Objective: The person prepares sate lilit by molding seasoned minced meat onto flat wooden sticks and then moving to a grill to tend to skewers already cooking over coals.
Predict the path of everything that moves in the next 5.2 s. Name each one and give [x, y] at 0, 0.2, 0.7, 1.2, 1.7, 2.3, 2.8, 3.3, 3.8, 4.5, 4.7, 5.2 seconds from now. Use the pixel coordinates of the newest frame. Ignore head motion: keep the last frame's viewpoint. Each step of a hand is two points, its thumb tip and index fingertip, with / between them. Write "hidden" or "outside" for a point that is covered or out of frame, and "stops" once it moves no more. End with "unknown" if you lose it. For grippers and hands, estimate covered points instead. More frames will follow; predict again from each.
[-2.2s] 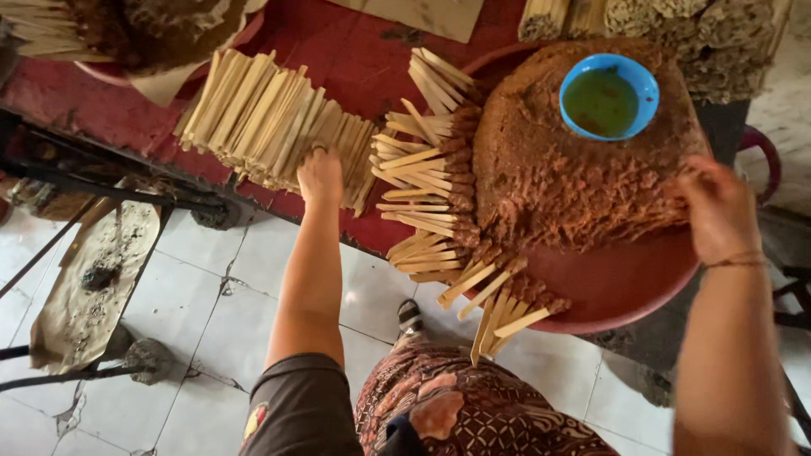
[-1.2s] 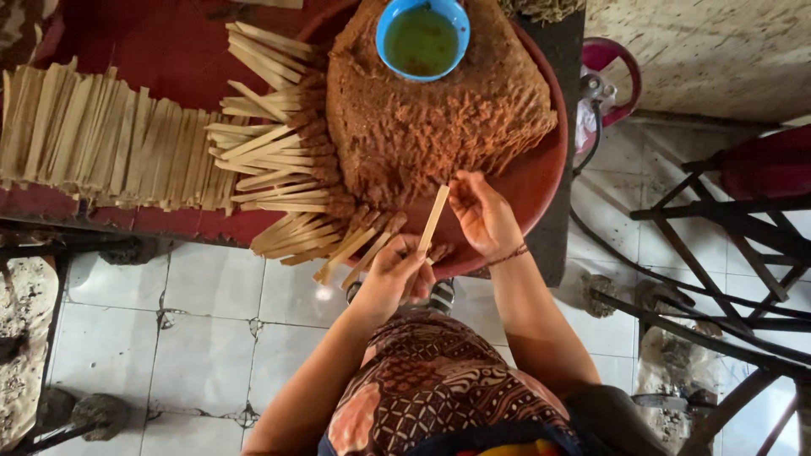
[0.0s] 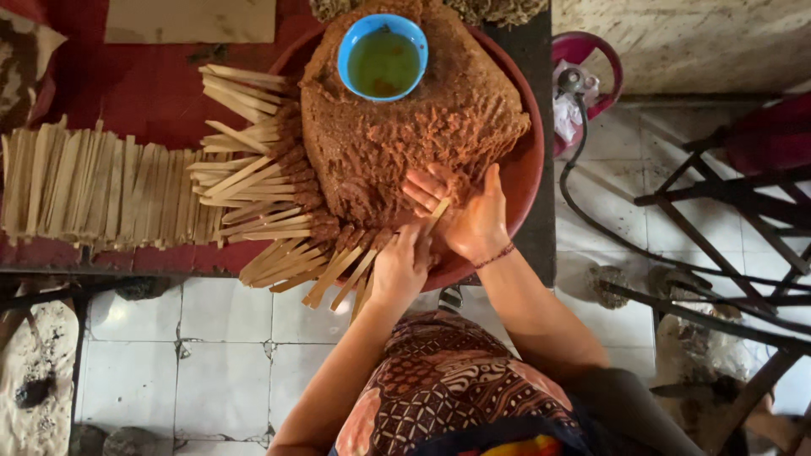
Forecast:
flat wooden satay stick: [437, 213] [446, 210] [441, 235] [429, 228] [395, 201] [332, 203] [447, 210] [455, 209] [446, 226] [364, 263] [366, 269] hidden
left hand: [428, 241]/[424, 231] [443, 250]/[439, 237] [439, 260]/[438, 263] [420, 237]/[429, 249] [390, 218]/[388, 206] [332, 237]/[335, 230] [435, 233]/[442, 226] [436, 236]/[440, 227] [442, 246]/[441, 241] [365, 276]/[364, 262] [371, 272]/[374, 260] [185, 234]/[179, 229]
right hand: [495, 163]/[432, 168] [478, 159]/[441, 165] [469, 155]/[451, 190] [459, 138]/[446, 175] [424, 122]/[406, 150] [399, 41]/[394, 42] [471, 161]/[447, 156] [506, 161]/[454, 168] [474, 162]/[454, 179] [473, 179]/[480, 175] [472, 192]/[479, 181] [474, 175]/[475, 180]

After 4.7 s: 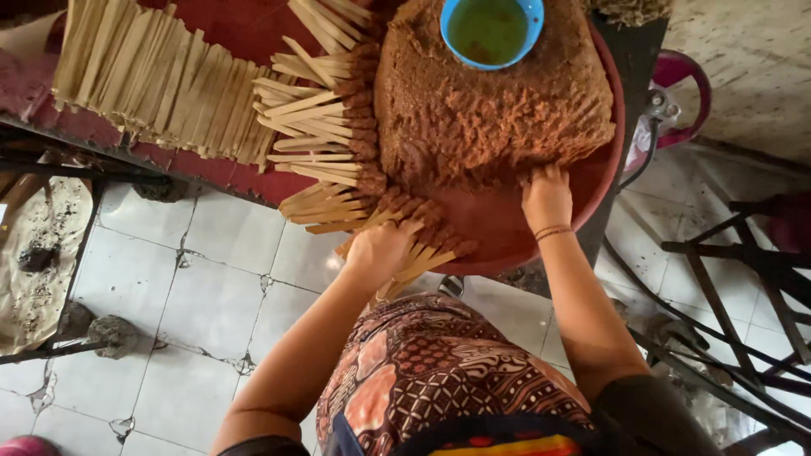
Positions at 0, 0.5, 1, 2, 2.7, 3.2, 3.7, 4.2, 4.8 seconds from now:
flat wooden satay stick: hidden hidden hidden hidden [230, 81] [187, 74] [466, 213] [487, 211] [512, 212]
left hand: [408, 236]/[412, 224] [232, 145]/[227, 139] [233, 124]/[238, 107] [246, 106]/[253, 108] [234, 104]/[229, 100] [192, 71]/[198, 66] [452, 243]/[460, 221] [475, 229]/[482, 229] [498, 240]/[498, 238]
right hand: [524, 183]/[535, 174] [538, 167]/[539, 172] [563, 115]/[567, 106] [512, 205]/[503, 205] [520, 208]/[511, 204] [512, 202]/[506, 198] [506, 185]/[502, 165] [518, 179]/[513, 157] [575, 167]/[518, 156]

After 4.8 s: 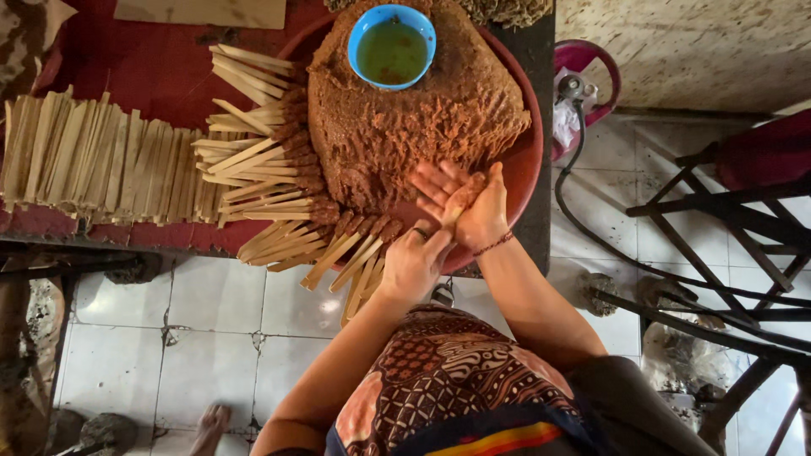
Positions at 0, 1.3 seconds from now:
flat wooden satay stick: [452, 213] [374, 254]
left hand: [446, 242]/[446, 240] [381, 269]/[391, 251]
right hand: [496, 160]/[443, 161] [497, 192]/[492, 190]

